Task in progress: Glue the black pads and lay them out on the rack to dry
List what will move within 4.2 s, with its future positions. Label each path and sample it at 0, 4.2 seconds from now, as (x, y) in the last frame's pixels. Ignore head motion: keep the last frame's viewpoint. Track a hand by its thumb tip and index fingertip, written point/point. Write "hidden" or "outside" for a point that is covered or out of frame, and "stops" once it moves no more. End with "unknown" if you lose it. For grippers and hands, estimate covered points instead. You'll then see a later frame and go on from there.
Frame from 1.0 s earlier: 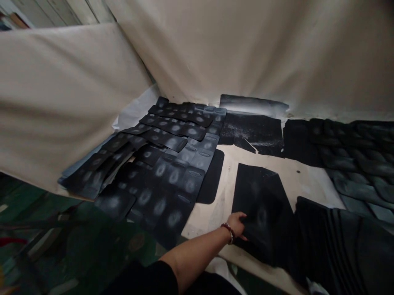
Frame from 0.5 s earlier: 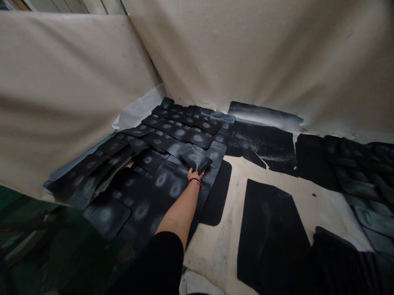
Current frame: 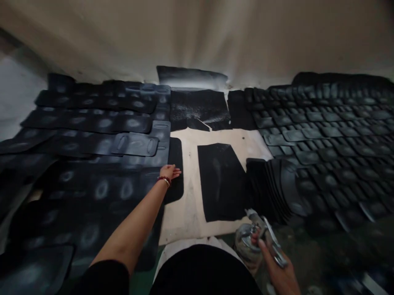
left hand: (175, 167)/(178, 169) (304, 201)/(299, 201)

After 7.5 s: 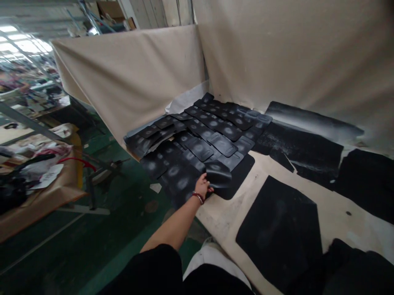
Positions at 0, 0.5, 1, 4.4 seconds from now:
black pad: (217, 175) (180, 160) (190, 162) (190, 162)
left hand: (212, 182)/(209, 175) (182, 172)/(177, 169) (235, 199)/(234, 199) (312, 272)/(305, 271)

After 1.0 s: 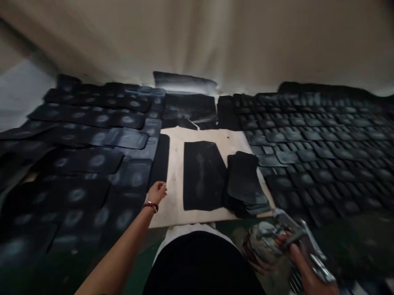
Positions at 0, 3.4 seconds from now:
left hand: (167, 185)/(166, 186) (225, 188)/(223, 190)

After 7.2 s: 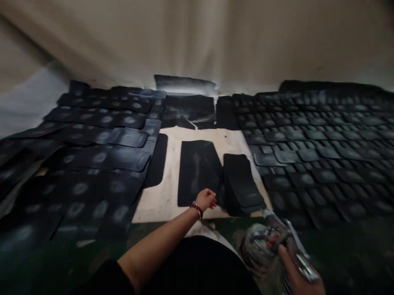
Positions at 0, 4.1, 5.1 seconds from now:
black pad: hidden (242, 184) (255, 185)
left hand: (215, 194)/(213, 196) (186, 206)/(186, 208) (239, 205)/(236, 205)

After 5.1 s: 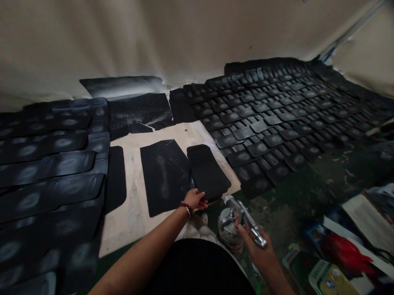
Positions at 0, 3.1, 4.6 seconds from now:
metal glue spray gun: (237, 223) (217, 212) (237, 235)
black pad: (207, 172) (107, 106) (107, 106)
left hand: (205, 193)/(203, 194) (165, 170)/(165, 170) (199, 193)/(198, 193)
right hand: (240, 226)/(237, 219) (224, 216)/(227, 216) (239, 237)/(237, 229)

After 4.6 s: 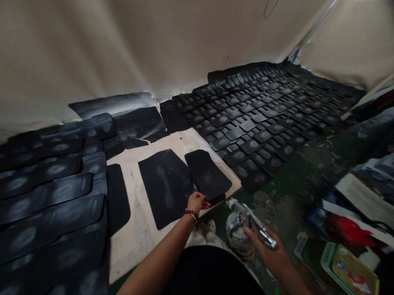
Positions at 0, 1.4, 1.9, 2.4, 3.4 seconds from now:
metal glue spray gun: (245, 228) hidden hidden hidden (240, 220)
black pad: (207, 174) (120, 147) (104, 143) stops
left hand: (204, 196)/(203, 196) (123, 166)/(121, 161) (94, 150)/(95, 152) (171, 181)/(171, 183) (209, 196)/(207, 198)

